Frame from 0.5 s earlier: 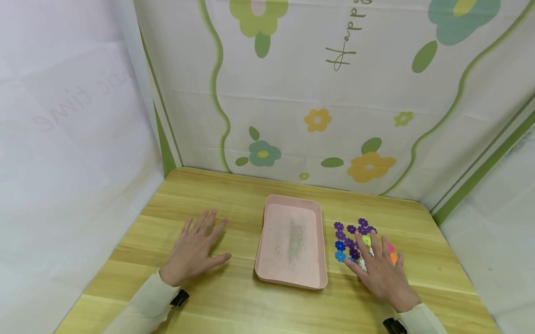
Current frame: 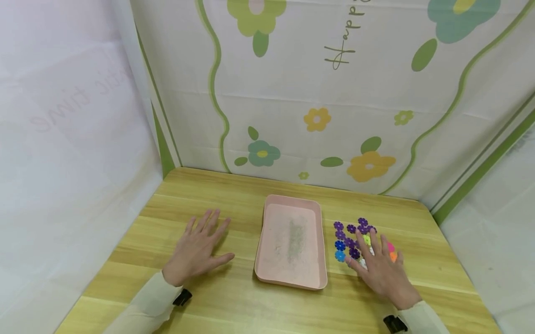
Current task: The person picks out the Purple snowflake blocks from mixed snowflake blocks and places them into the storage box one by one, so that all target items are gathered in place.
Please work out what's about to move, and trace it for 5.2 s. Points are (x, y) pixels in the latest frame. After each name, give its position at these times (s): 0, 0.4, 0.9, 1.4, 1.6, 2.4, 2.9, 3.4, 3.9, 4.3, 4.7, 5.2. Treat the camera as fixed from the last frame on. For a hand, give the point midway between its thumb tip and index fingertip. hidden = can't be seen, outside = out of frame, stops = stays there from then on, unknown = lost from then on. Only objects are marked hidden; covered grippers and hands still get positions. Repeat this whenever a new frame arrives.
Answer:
purple snowflake block: (339, 225) (339, 225) (339, 225) (339, 225) (338, 225) (337, 226) (331, 217) (296, 213) (277, 211) (274, 212) stops
left hand: (230, 239) (244, 242) (268, 256) (274, 260) stops
right hand: (354, 247) (356, 239) (344, 227) (338, 227) (337, 227) (340, 226) (335, 216) (302, 213) (282, 212) (278, 213) (282, 212) (308, 215)

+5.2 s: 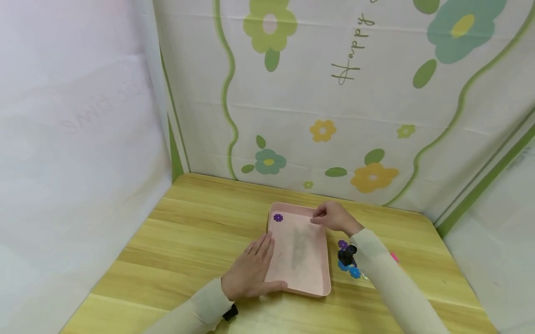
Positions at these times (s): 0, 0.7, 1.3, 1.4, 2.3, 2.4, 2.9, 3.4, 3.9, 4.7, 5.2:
purple snowflake block: (343, 244) (343, 244) (343, 244) (343, 244) (342, 243) (342, 243) (341, 237) (326, 225) (296, 224) (277, 228) (278, 229)
right hand: (312, 222) (346, 239) (345, 246) (344, 246) (341, 246) (341, 247) (343, 237) (327, 225) (298, 224) (280, 225) (280, 227)

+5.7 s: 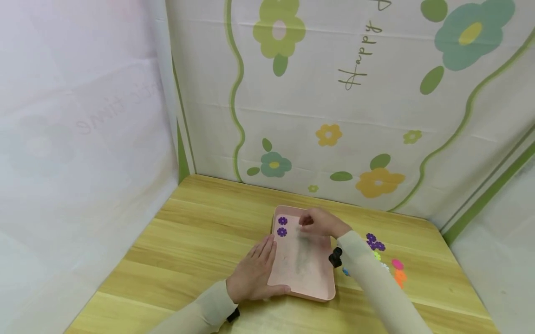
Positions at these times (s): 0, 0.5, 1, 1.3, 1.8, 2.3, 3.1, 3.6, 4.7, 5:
purple snowflake block: (357, 256) (357, 256) (357, 256) (357, 256) (357, 256) (357, 254) (338, 231) (300, 233) (282, 244) (282, 245)
right hand: (301, 229) (336, 234) (359, 252) (359, 259) (355, 261) (355, 257) (341, 231) (303, 233) (283, 242) (292, 241)

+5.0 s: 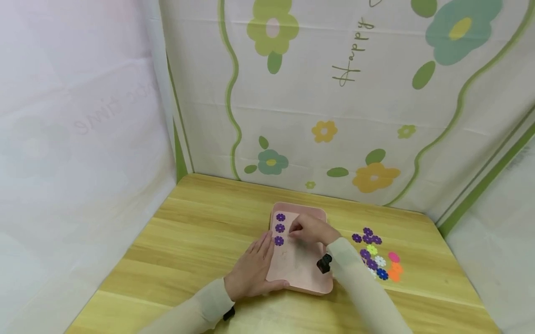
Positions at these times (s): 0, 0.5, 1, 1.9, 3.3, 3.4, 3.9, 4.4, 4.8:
purple snowflake block: (357, 238) (357, 238) (357, 238) (357, 241) (290, 251) (287, 252) (281, 254) stops
right hand: (290, 237) (337, 231) (359, 239) (358, 243) (294, 250) (291, 251) (284, 253) (290, 249) (321, 236)

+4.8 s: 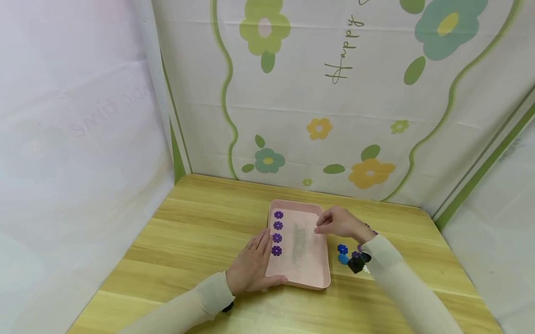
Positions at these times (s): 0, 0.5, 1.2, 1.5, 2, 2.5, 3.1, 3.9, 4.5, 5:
purple snowflake block: (362, 248) (362, 248) (362, 248) (362, 247) (353, 245) (325, 246) (286, 261) (277, 266) stops
right hand: (317, 232) (356, 235) (362, 251) (363, 252) (360, 248) (332, 248) (291, 262) (281, 266) (290, 254) (333, 235)

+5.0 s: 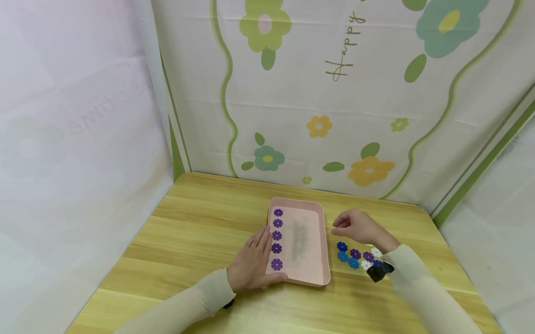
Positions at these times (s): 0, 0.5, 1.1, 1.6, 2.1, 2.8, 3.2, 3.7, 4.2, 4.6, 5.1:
purple snowflake block: (355, 253) (355, 253) (355, 253) (355, 253) (355, 252) (350, 240) (331, 220) (311, 212) (306, 214) stops
right hand: (333, 232) (363, 242) (360, 256) (357, 258) (357, 257) (353, 239) (334, 219) (314, 211) (309, 212) (306, 214) (317, 216)

